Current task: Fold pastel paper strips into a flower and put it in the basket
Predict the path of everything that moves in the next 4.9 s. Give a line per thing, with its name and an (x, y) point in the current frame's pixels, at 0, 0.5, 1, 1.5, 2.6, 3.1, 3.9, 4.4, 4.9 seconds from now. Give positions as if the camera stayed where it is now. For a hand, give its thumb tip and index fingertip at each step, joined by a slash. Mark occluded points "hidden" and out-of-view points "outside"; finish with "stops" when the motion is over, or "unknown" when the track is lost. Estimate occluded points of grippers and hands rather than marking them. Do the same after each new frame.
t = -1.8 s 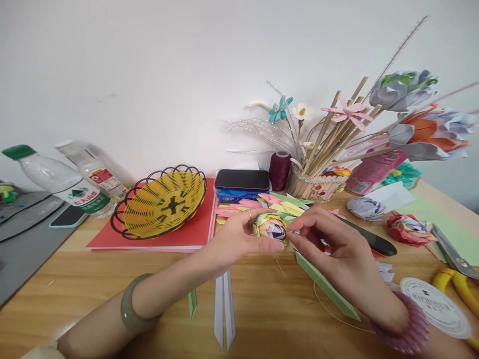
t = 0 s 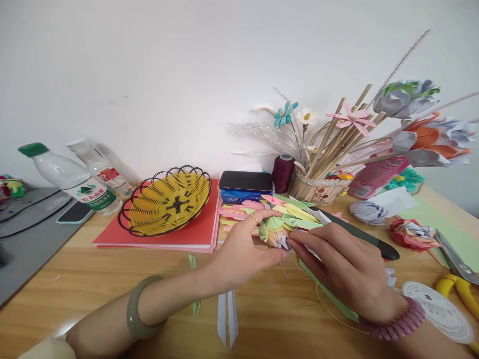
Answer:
right hand: (298, 243)/(292, 237) (301, 246)/(292, 242) (301, 243)/(296, 241) (300, 239)/(295, 239) (300, 240)/(294, 233) (300, 246)/(290, 235) (299, 236)/(295, 239) (305, 225)/(303, 233) (298, 237)/(290, 232)

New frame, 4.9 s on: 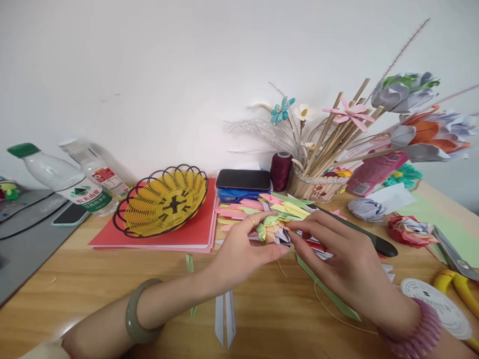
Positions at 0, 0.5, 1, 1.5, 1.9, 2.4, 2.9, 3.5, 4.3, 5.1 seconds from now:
left hand: (291, 249)/(277, 213) (292, 249)/(276, 214) (289, 246)/(279, 214) (290, 256)/(288, 210) (289, 244)/(291, 214) (289, 243)/(289, 213) (288, 255)/(290, 218) (285, 249)/(281, 211) (290, 254)/(289, 215) (288, 256)/(289, 215)
right hand: (295, 235)/(287, 231) (295, 223)/(297, 234) (299, 231)/(299, 234) (294, 246)/(287, 240) (293, 239)/(291, 248) (295, 245)/(288, 236) (291, 244)/(288, 243) (290, 234)/(289, 236) (296, 238)/(290, 240) (297, 246)/(295, 244)

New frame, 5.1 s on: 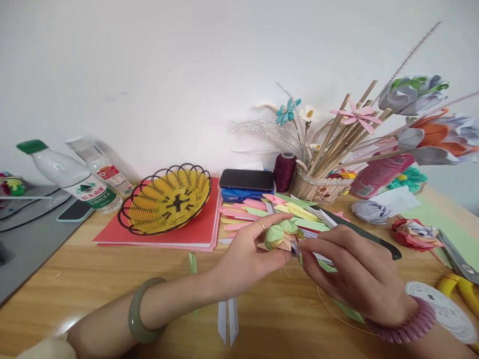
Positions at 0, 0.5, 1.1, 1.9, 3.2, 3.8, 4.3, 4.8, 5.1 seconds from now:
left hand: (293, 256)/(293, 216) (293, 256)/(296, 218) (283, 246)/(293, 225) (283, 239)/(292, 225) (290, 243)/(289, 218) (290, 238)/(285, 217) (289, 239)/(283, 216) (301, 260)/(291, 219) (296, 248)/(285, 224)
right hand: (302, 246)/(300, 245) (299, 244)/(294, 242) (292, 244)/(291, 244) (296, 254)/(291, 246) (295, 240)/(291, 238) (302, 233)/(299, 245) (297, 236)/(292, 240) (293, 233)/(296, 242) (296, 229)/(301, 241)

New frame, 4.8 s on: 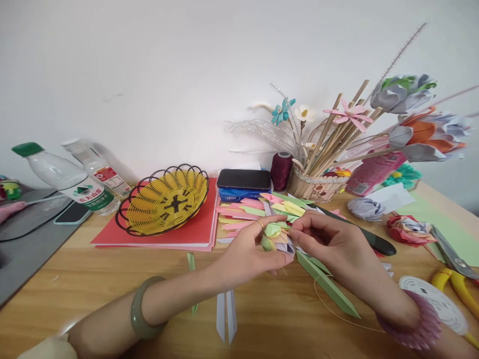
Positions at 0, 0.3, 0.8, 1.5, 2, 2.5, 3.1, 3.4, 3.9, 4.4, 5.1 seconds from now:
left hand: (296, 257)/(287, 218) (292, 245)/(282, 222) (280, 233)/(284, 223) (291, 243)/(283, 217) (290, 240)/(281, 218) (291, 240)/(281, 216) (292, 245)/(291, 223) (292, 244)/(285, 218) (288, 242)/(283, 216) (279, 233)/(285, 220) (287, 230)/(287, 221)
right hand: (289, 230)/(292, 240) (292, 226)/(297, 239) (300, 221)/(306, 238) (296, 237)/(290, 236) (294, 236)/(286, 234) (298, 240)/(290, 232) (294, 238)/(289, 238) (293, 235)/(290, 238) (291, 233)/(294, 237) (291, 244)/(287, 237) (295, 237)/(285, 229)

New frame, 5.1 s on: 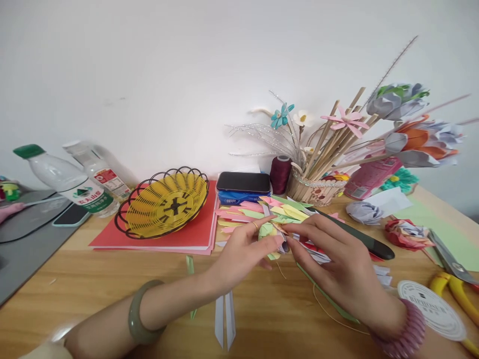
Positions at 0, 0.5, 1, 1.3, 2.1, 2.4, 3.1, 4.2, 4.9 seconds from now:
left hand: (285, 234)/(286, 225) (280, 228)/(276, 221) (264, 210)/(278, 225) (262, 207)/(284, 225) (260, 208)/(289, 220) (266, 214)/(292, 224) (266, 214)/(290, 226) (280, 233)/(280, 217) (280, 235)/(281, 218)
right hand: (294, 241)/(283, 233) (289, 227)/(289, 242) (296, 228)/(291, 230) (290, 241)/(278, 227) (293, 235)/(288, 229) (294, 230)/(289, 226) (300, 233)/(294, 230) (299, 239)/(295, 236) (296, 228)/(295, 239)

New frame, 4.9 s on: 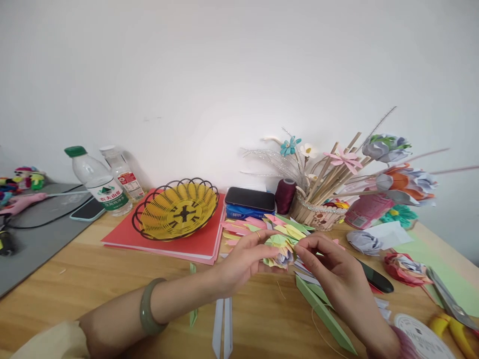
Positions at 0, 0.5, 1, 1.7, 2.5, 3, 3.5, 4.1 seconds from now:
left hand: (283, 250)/(285, 236) (283, 248)/(287, 240) (285, 248)/(285, 236) (287, 252)/(287, 237) (289, 255)/(284, 237) (288, 253)/(285, 235) (289, 254)/(285, 235) (289, 258)/(285, 236)
right hand: (298, 246)/(296, 257) (300, 242)/(297, 246) (296, 257)/(292, 251) (297, 255)/(296, 254) (298, 250)/(293, 256) (298, 249)/(294, 249) (303, 258)/(288, 246) (296, 256)/(290, 247)

